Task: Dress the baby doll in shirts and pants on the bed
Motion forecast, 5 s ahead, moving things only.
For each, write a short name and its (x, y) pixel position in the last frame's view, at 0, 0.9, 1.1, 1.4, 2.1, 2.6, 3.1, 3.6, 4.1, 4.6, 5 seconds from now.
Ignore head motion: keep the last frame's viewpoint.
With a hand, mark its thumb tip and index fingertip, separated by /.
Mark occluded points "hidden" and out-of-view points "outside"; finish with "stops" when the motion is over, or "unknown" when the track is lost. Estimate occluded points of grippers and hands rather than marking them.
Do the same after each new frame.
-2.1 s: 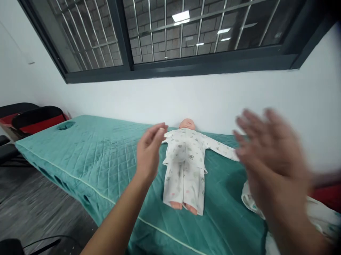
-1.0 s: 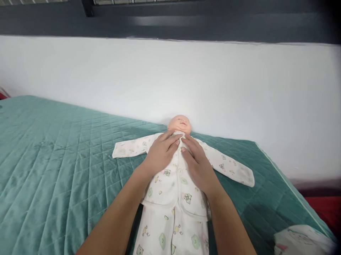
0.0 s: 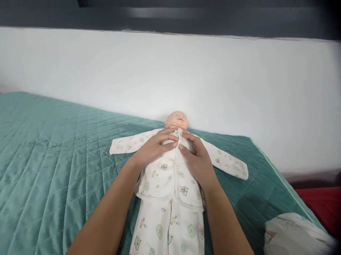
white printed baby shirt: (174, 166) (175, 168) (175, 170) (174, 172) (173, 171) (173, 171) (172, 172) (171, 161) (205, 170) (199, 160) (212, 170)
left hand: (178, 143)/(183, 143) (178, 148)/(181, 147) (186, 144)/(180, 153) (180, 156)/(175, 165) (175, 171)/(177, 166) (179, 170)/(175, 169) (175, 168)/(167, 167) (167, 157)/(166, 157) (136, 140)/(139, 143) (151, 146)/(151, 145) (134, 143)/(135, 140)
right hand: (181, 145)/(183, 136) (185, 147)/(185, 134) (186, 146)/(187, 134) (182, 153)/(184, 136) (179, 166)/(188, 143) (179, 168)/(183, 154) (178, 167)/(182, 159) (177, 161)/(179, 162) (211, 156)/(211, 157) (196, 158)/(198, 151) (222, 162)/(220, 156)

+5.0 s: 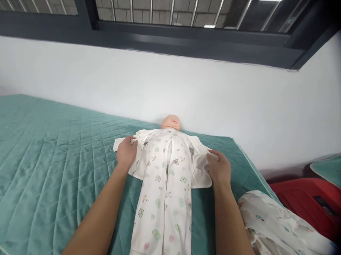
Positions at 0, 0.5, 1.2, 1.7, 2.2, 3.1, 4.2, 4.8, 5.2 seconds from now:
baby doll: (168, 163) (168, 163) (168, 163) (168, 163) (168, 163) (176, 163) (170, 160) (169, 165) (164, 159)
white printed baby shirt: (199, 161) (211, 160) (199, 159) (138, 154) (140, 157) (142, 157) (201, 162) (200, 165) (200, 168)
left hand: (136, 141)/(136, 139) (149, 138)/(151, 132) (136, 133)/(138, 131) (138, 134)/(138, 131) (137, 134)/(140, 129) (133, 139)/(134, 130) (135, 140)/(135, 134) (198, 147)/(195, 148) (196, 152)/(196, 144)
right hand: (207, 155)/(206, 151) (192, 147)/(188, 140) (199, 140)/(195, 140) (152, 136)/(147, 133) (143, 140)/(142, 137) (148, 137)/(146, 133) (205, 146)/(202, 141) (205, 146)/(201, 145) (206, 145)/(202, 145)

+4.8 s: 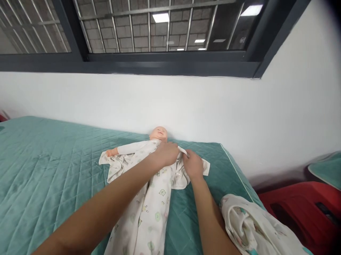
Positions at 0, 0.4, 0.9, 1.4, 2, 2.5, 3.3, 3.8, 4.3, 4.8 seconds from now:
baby doll: (152, 174) (150, 169) (144, 165) (142, 164) (140, 162) (142, 169) (141, 164) stops
white printed baby pants: (147, 207) (147, 207) (147, 207) (147, 207) (147, 207) (147, 207) (139, 198) (141, 192) (141, 193) (137, 196)
left hand: (175, 154)/(175, 155) (177, 159)/(178, 152) (176, 160)/(178, 157) (175, 157)/(178, 152) (169, 147)/(173, 143) (174, 156)/(177, 151) (130, 156)/(129, 150) (145, 143)/(144, 138) (143, 149)/(143, 147) (138, 152)/(142, 156)
right hand: (185, 153)/(183, 152) (187, 152)/(185, 152) (188, 153)/(186, 154) (191, 153)/(189, 154) (193, 151)/(191, 151) (195, 154)/(197, 149) (162, 151)/(163, 152) (164, 151)/(164, 150) (164, 151)/(164, 151) (150, 159)/(153, 151)

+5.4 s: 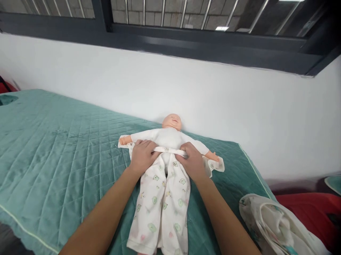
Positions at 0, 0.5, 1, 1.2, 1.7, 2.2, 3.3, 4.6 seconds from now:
white printed baby pants: (163, 198) (162, 204) (161, 207) (160, 209) (162, 206) (161, 205) (162, 195) (153, 216)
left hand: (159, 148)/(155, 150) (151, 159)/(149, 158) (150, 159)/(149, 157) (149, 160)/(148, 157) (150, 160)/(149, 158) (149, 160)/(149, 157) (153, 155)/(155, 152) (142, 248)/(138, 222)
right hand: (178, 153)/(181, 154) (181, 156)/(179, 156) (180, 165)/(181, 168) (179, 171)/(181, 176) (178, 169)/(183, 171) (178, 176)/(191, 187) (174, 178)/(181, 176) outside/(162, 225)

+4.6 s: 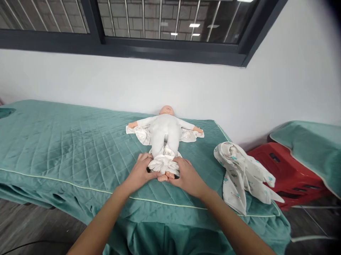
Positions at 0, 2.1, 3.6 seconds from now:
baby doll: (166, 132) (166, 132) (124, 118)
white printed baby pants: (164, 162) (146, 179) (128, 152)
left hand: (162, 173)/(156, 165) (117, 113)/(99, 124) (114, 114)/(119, 123)
right hand: (168, 175)/(170, 162) (182, 143)/(176, 152) (130, 103)/(136, 104)

